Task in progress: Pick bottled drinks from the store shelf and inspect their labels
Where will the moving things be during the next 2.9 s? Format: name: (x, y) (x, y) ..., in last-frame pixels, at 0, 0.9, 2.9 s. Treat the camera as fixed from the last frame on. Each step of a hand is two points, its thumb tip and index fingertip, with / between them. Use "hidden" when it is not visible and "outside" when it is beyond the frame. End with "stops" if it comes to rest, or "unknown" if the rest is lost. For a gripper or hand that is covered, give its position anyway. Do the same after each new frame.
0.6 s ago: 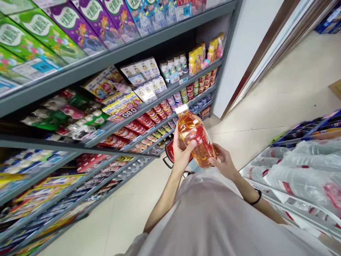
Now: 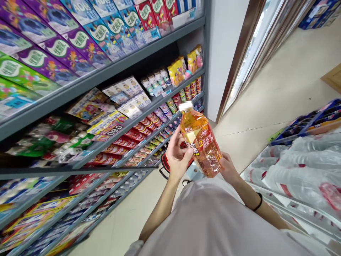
amber drink bottle with white cap and red label: (200, 141) (204, 143) (198, 163)
left hand: (192, 148)/(180, 127) (199, 149)/(189, 133) (173, 152)/(177, 158)
right hand: (219, 158)/(207, 155) (221, 162)/(212, 151) (212, 156)/(208, 164)

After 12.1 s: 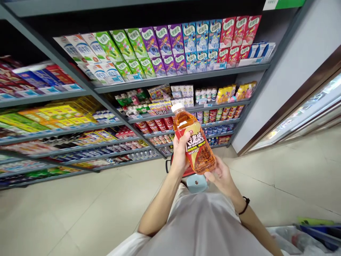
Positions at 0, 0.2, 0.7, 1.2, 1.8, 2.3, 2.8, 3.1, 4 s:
amber drink bottle with white cap and red label: (193, 141) (195, 142) (195, 144) (167, 149) (120, 147) (89, 143) (88, 138) (92, 139) (92, 134)
left hand: (190, 132)/(192, 129) (191, 132)/(192, 129) (193, 139)/(189, 130) (154, 142)/(156, 129) (93, 145)/(107, 129) (65, 143)/(74, 128) (64, 137)/(69, 121) (67, 139)/(69, 122) (77, 145)/(73, 119)
right hand: (203, 173)/(205, 156) (204, 172)/(205, 156) (203, 172)/(204, 154) (180, 173)/(180, 153) (129, 170)/(145, 148) (105, 165)/(116, 141) (104, 160)/(111, 137) (106, 162)/(119, 138) (97, 160)/(109, 143)

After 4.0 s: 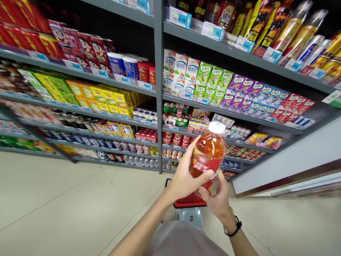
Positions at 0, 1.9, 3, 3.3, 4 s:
amber drink bottle with white cap and red label: (207, 158) (215, 176) (224, 160) (220, 156) (205, 174)
left hand: (212, 172)/(200, 138) (217, 187)/(220, 160) (220, 189)/(214, 152) (212, 173)/(209, 151) (185, 162)/(196, 170)
right hand: (198, 186)/(206, 168) (217, 171)/(213, 167) (226, 168)/(230, 165) (230, 171)/(233, 159) (234, 167)/(229, 164)

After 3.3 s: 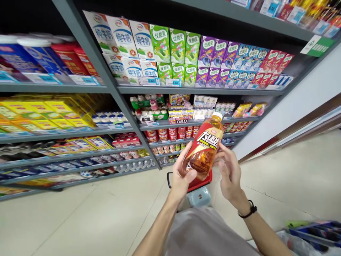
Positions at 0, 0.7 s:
amber drink bottle with white cap and red label: (205, 147) (194, 170)
left hand: (198, 173)/(191, 144) (168, 164)/(184, 168)
right hand: (220, 161)/(220, 146) (223, 154)/(218, 150)

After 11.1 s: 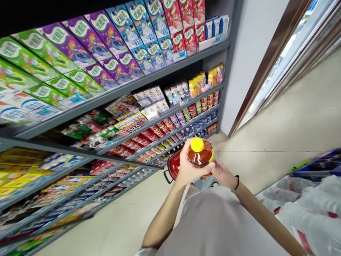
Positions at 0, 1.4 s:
left hand: (217, 167)/(204, 143) (184, 143)/(193, 136)
right hand: (212, 167)/(201, 161) (214, 179)/(208, 170)

